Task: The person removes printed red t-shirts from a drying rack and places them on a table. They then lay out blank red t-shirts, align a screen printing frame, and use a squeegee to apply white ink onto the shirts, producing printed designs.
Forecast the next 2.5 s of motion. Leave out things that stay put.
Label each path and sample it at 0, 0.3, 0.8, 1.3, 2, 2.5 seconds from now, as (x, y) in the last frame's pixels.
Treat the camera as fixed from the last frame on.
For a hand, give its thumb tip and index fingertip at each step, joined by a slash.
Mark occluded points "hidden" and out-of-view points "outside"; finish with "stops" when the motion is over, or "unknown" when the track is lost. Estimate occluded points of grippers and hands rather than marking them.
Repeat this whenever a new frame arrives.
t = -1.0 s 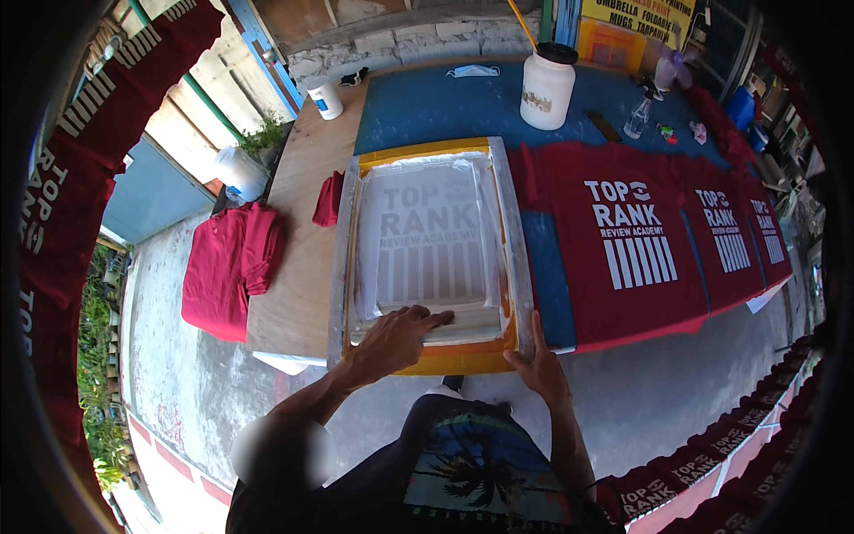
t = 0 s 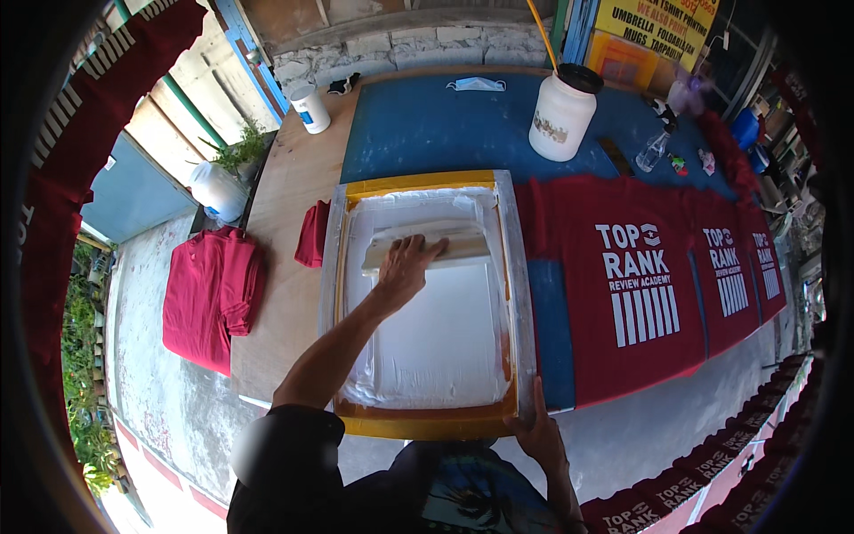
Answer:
yellow and silver screen printing frame: (427, 294) (426, 293) (428, 298) (420, 295) (414, 274) (414, 274)
wooden squeegee: (427, 251) (419, 217) (410, 224) (414, 399) (425, 404) hidden
left hand: (419, 261)/(445, 239) (403, 227)/(433, 211) (399, 232)/(425, 213) (406, 410)/(431, 385) (443, 410)/(449, 376) (647, 179)/(628, 144)
right hand: (506, 418)/(543, 375) (507, 422)/(543, 378) (510, 419)/(545, 375) (504, 412)/(541, 370) (561, 466)/(566, 439) (591, 474)/(590, 480)

